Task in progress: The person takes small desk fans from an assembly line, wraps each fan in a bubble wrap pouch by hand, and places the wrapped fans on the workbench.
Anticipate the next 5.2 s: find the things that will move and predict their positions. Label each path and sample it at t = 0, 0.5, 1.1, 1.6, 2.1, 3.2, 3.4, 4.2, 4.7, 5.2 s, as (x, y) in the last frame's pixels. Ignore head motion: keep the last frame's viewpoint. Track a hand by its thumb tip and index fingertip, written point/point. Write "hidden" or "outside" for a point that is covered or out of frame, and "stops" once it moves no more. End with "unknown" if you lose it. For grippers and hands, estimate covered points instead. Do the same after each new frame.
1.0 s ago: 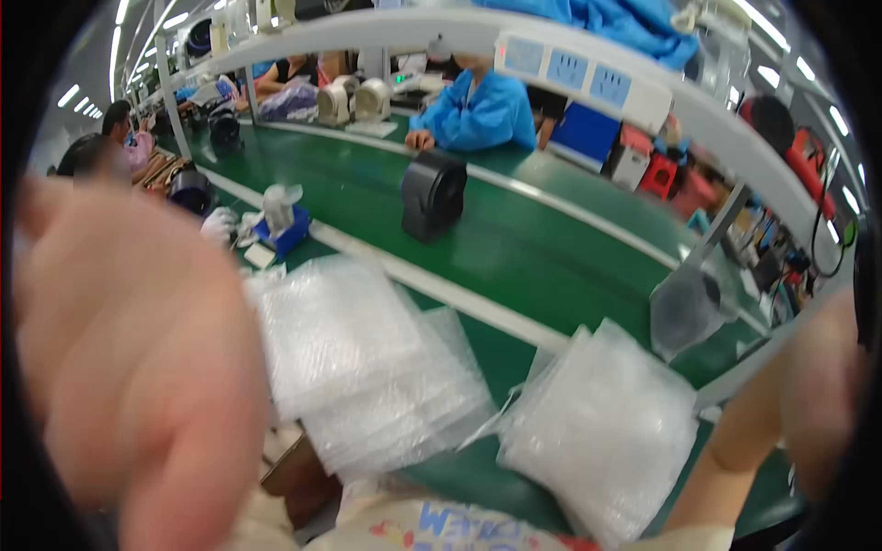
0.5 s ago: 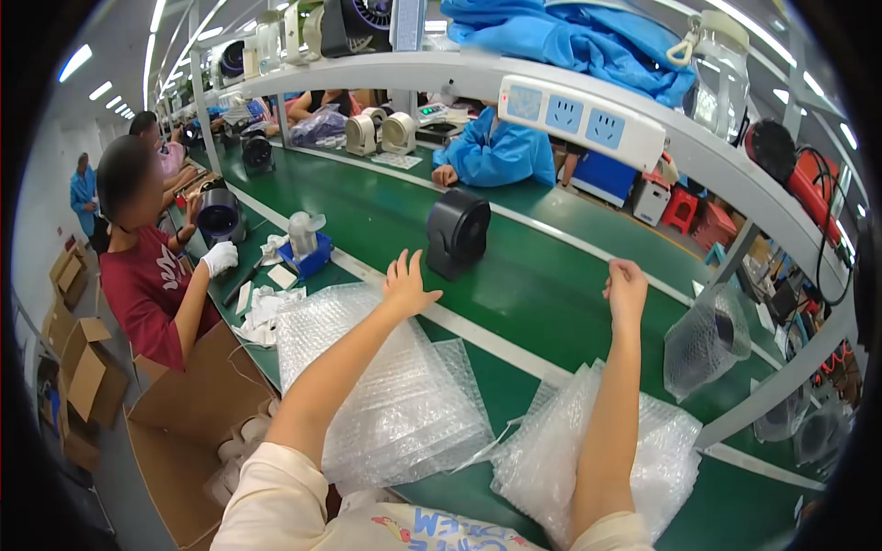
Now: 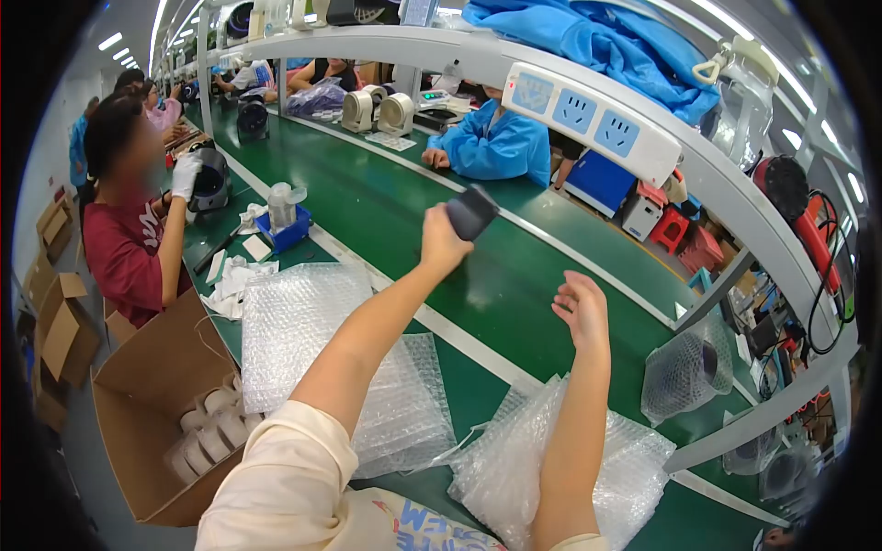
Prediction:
black desk fan with purple ring: (469, 214) (536, 275) (558, 261) (475, 298) (457, 310) (503, 279) (590, 287) (603, 323) stops
bubble wrap pouch: (303, 328) (303, 328) (313, 334) (350, 343) (355, 347) (507, 284) (589, 283) (602, 331) stops
stack of bubble wrap pouches: (351, 372) (351, 372) (351, 372) (351, 372) (351, 372) (351, 372) (351, 372) (337, 375) (369, 378) (440, 247)
white plastic strap: (462, 444) (462, 444) (462, 444) (462, 444) (462, 444) (462, 444) (462, 444) (462, 444) (462, 444) (357, 357)
left hand: (466, 240)/(450, 208) (499, 324)/(515, 295) (349, 347)/(346, 342) (349, 318)/(353, 318) (313, 254)/(333, 251) (512, 380)/(515, 368) (430, 383)/(432, 341) (268, 363)/(249, 341) (297, 373)/(285, 345) (288, 339)/(281, 330)
right hand: (570, 274)/(565, 275) (586, 269)/(570, 263) (614, 253)/(607, 244) (523, 264)/(536, 235) (448, 318)/(481, 263) (525, 272)/(558, 250) (598, 262)/(626, 247) (429, 342)/(454, 365) (414, 361)/(411, 337) (490, 301)/(495, 275)

